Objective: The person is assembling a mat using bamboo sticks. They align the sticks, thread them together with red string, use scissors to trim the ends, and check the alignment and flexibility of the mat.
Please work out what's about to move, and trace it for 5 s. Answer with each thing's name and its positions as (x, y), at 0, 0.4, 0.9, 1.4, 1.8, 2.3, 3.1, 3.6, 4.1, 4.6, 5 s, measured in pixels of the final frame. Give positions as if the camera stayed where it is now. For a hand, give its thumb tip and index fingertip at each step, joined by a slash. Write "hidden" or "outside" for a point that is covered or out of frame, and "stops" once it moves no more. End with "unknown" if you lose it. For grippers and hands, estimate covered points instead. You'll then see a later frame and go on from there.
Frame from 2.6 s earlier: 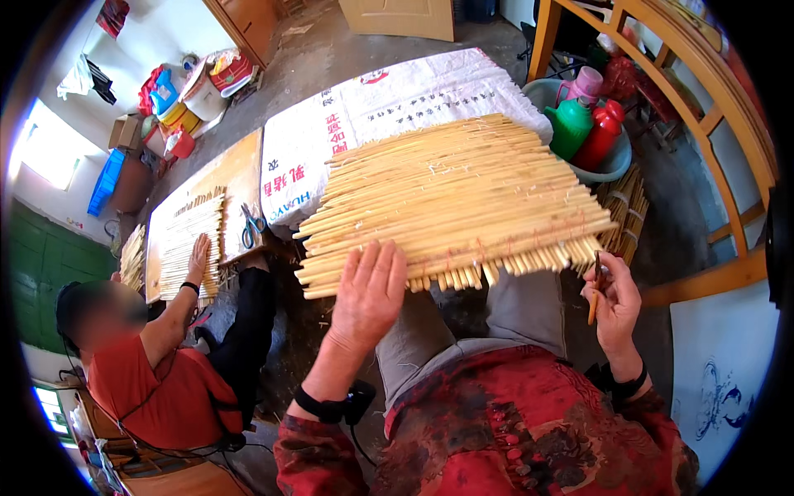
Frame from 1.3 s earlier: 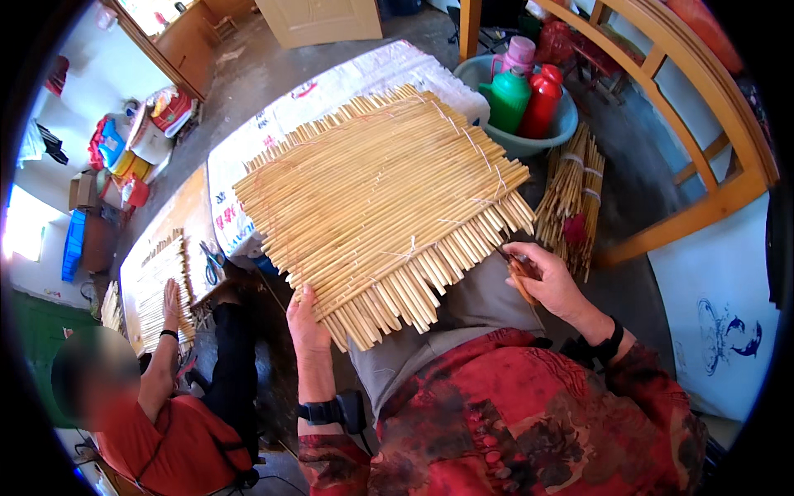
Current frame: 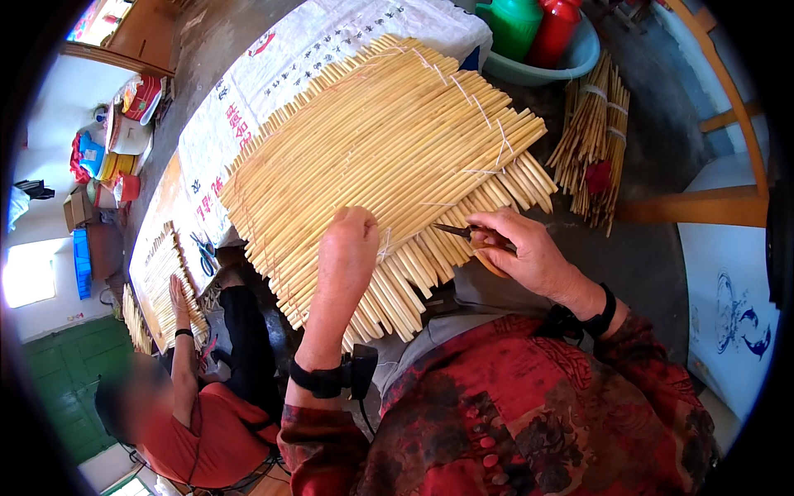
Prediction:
bamboo stick mat: (378, 180) (378, 180) (378, 180) (378, 180) (378, 178) (368, 191) (375, 180) (388, 180) (398, 169) (395, 175) (373, 172)
small scissors with copper-colored handles: (474, 237) (464, 234) (464, 245) (560, 193) (572, 169) (566, 167) (418, 255) (430, 255) (414, 268) (410, 275) (443, 235)
left hand: (376, 227)/(368, 227) (382, 232)/(376, 233) (380, 242)/(374, 243) (392, 275)/(389, 270) (408, 318)/(403, 311) (317, 326)/(311, 324) (315, 306)/(321, 288) (309, 296)/(329, 290) (280, 253)/(292, 244) (286, 255)/(292, 243) (289, 289)/(289, 273)
right hand: (487, 250)/(473, 218) (477, 252)/(467, 221) (478, 265)/(471, 234) (550, 194)/(554, 165) (564, 167)/(566, 148) (561, 169)/(556, 141) (438, 269)/(412, 246) (449, 264)/(427, 244) (438, 277)/(418, 259) (434, 286)/(415, 266) (459, 251)/(445, 224)

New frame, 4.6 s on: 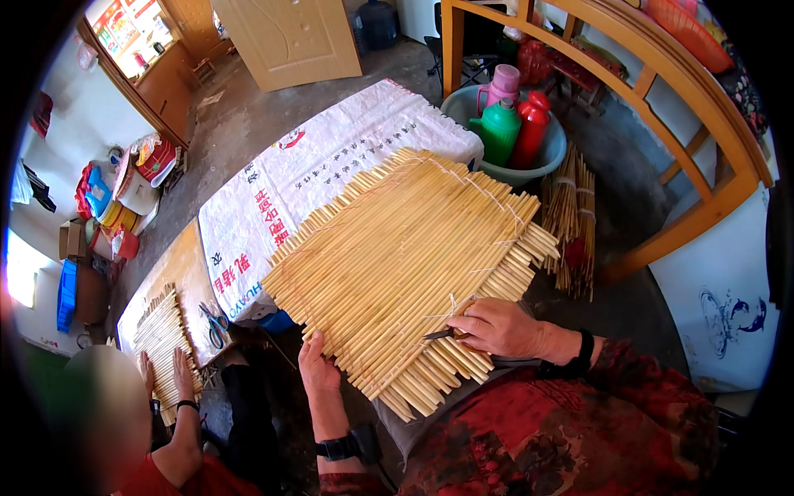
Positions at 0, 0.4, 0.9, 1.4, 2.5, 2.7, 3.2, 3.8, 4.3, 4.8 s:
bamboo stick mat: (407, 270) (388, 267) (375, 276) (382, 282) (384, 277) (382, 282) (406, 283) (409, 287) (388, 297) (388, 297)
small scissors with copper-colored handles: (447, 334) (472, 298) (491, 302) (498, 339) (528, 294) (526, 279) (535, 213) (504, 199) (500, 194) (391, 256)
left hand: (317, 331)/(321, 322) (320, 361)/(318, 348) (330, 367)/(326, 355) (334, 375)/(337, 363) (263, 334)/(270, 324) (274, 358)/(277, 341) (404, 423)/(384, 402) (377, 445)/(382, 417) (297, 335)/(299, 333) (306, 287)/(301, 287)
right hand: (466, 342)/(453, 323) (484, 310)/(474, 288) (499, 311)/(488, 288) (505, 344)/(490, 325) (522, 286)/(516, 280) (519, 274)/(514, 268) (523, 207)/(520, 198) (495, 201)/(494, 189) (493, 194)/(488, 177) (403, 263)/(389, 249)

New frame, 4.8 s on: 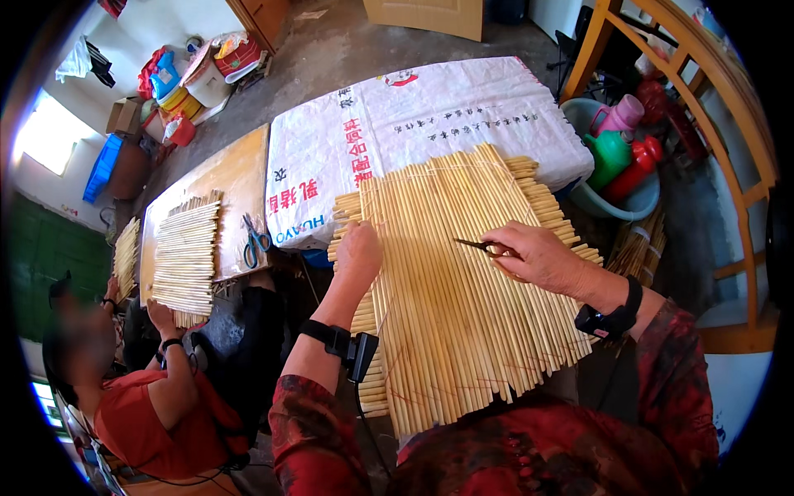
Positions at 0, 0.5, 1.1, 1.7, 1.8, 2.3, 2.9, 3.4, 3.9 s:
small scissors with copper-colored handles: (489, 248) (429, 225) (417, 224) (420, 222) (418, 223) (402, 228) (401, 227) stops
right hand: (498, 261)/(489, 240) (441, 234)/(439, 223) (426, 231)/(427, 223) (426, 231)/(427, 220) (424, 231)/(426, 222) (391, 235)/(410, 241) (386, 232)/(408, 239) (384, 233)/(410, 241) (377, 231)/(401, 239)

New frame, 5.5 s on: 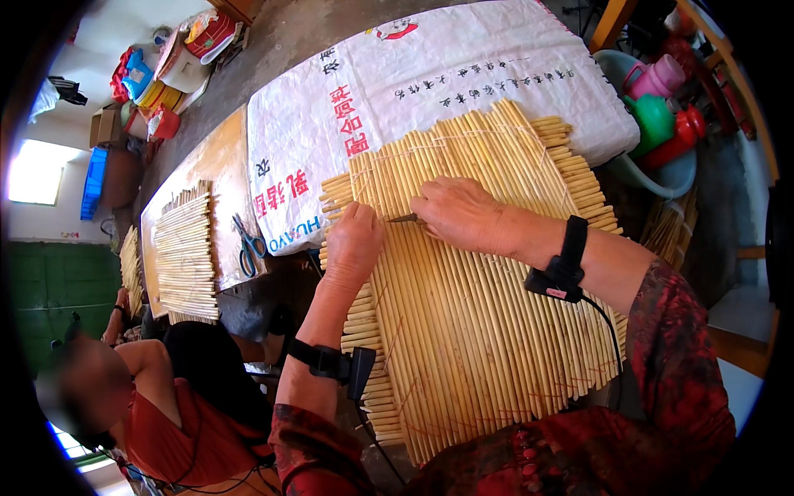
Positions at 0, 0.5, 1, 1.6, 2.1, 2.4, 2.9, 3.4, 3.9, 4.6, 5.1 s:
small scissors with copper-colored handles: (412, 218) (399, 216) (389, 220) (385, 221) (384, 221) (386, 222) (386, 220) (390, 217) (382, 229) (410, 207) (393, 216)
right hand: (429, 224)/(429, 212) (417, 217)/(418, 209) (409, 215)/(411, 211) (407, 215)/(410, 214) (402, 218)/(408, 214) (403, 216)/(407, 213) (411, 216)/(413, 211) (410, 216)/(410, 208) (412, 221)/(416, 212) (422, 211)/(426, 201) (413, 214)/(419, 209)

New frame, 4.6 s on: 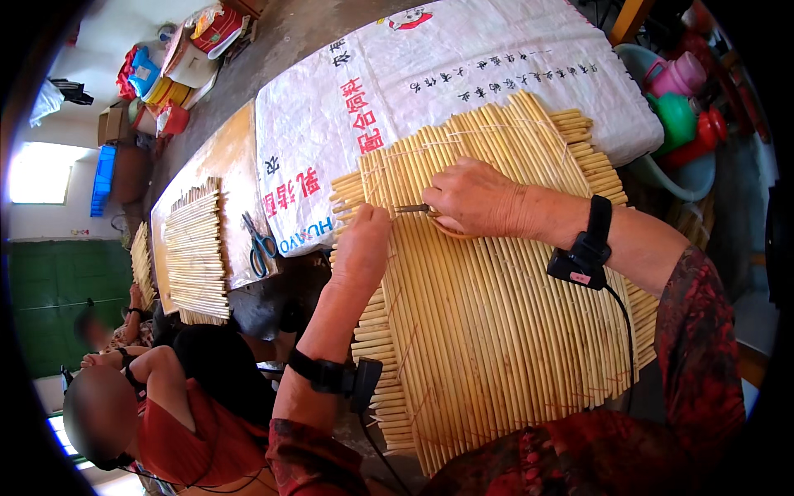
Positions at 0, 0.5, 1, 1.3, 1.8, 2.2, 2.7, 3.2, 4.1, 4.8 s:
small scissors with copper-colored handles: (426, 210) (408, 219) (401, 218) (396, 223) (422, 217) (426, 213) (418, 221) (431, 203) (404, 214) (511, 166)
left hand: (388, 225)/(382, 223) (382, 223)/(378, 222) (384, 223)/(381, 221) (382, 223)/(380, 222) (374, 215)/(371, 215) (391, 233)/(378, 221) (393, 234)/(374, 221) (394, 219)/(386, 215) (386, 217)/(384, 217) (280, 278)/(278, 290)
right hand: (438, 214)/(442, 204) (428, 217)/(435, 212) (425, 215)/(428, 212) (425, 219)/(428, 213) (432, 222)/(435, 209) (430, 222)/(436, 209) (435, 226)/(436, 209) (448, 209)/(441, 189) (430, 208)/(431, 202) (520, 185)/(511, 159)

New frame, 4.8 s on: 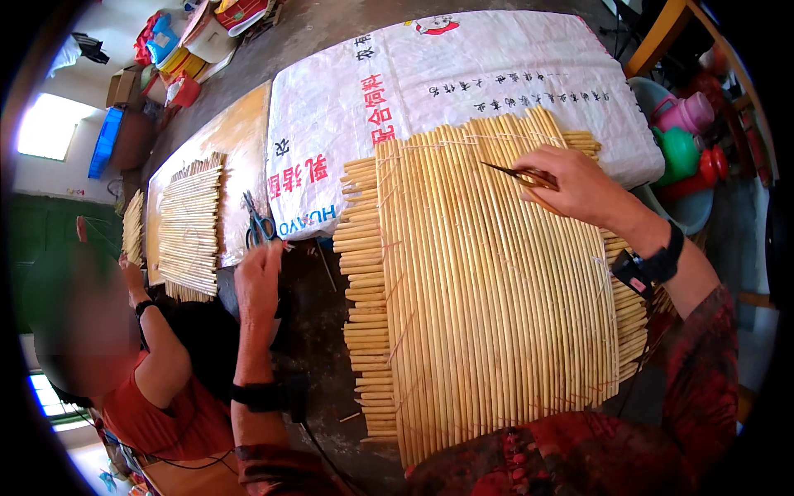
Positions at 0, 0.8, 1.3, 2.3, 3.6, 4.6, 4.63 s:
small scissors with copper-colored handles: (521, 176) (582, 379) (577, 379) (562, 359) (560, 345) stops
left hand: (280, 254)/(276, 266) (391, 224)/(385, 226) (375, 232)/(371, 231) (385, 244)/(380, 247) (378, 312)/(379, 308) (301, 337)/(311, 340) (294, 332)/(304, 334)
right hand: (527, 195)/(522, 170) (585, 395)/(588, 373) (578, 395)/(579, 374) (564, 375)/(566, 353) (560, 362)/(566, 340) stops

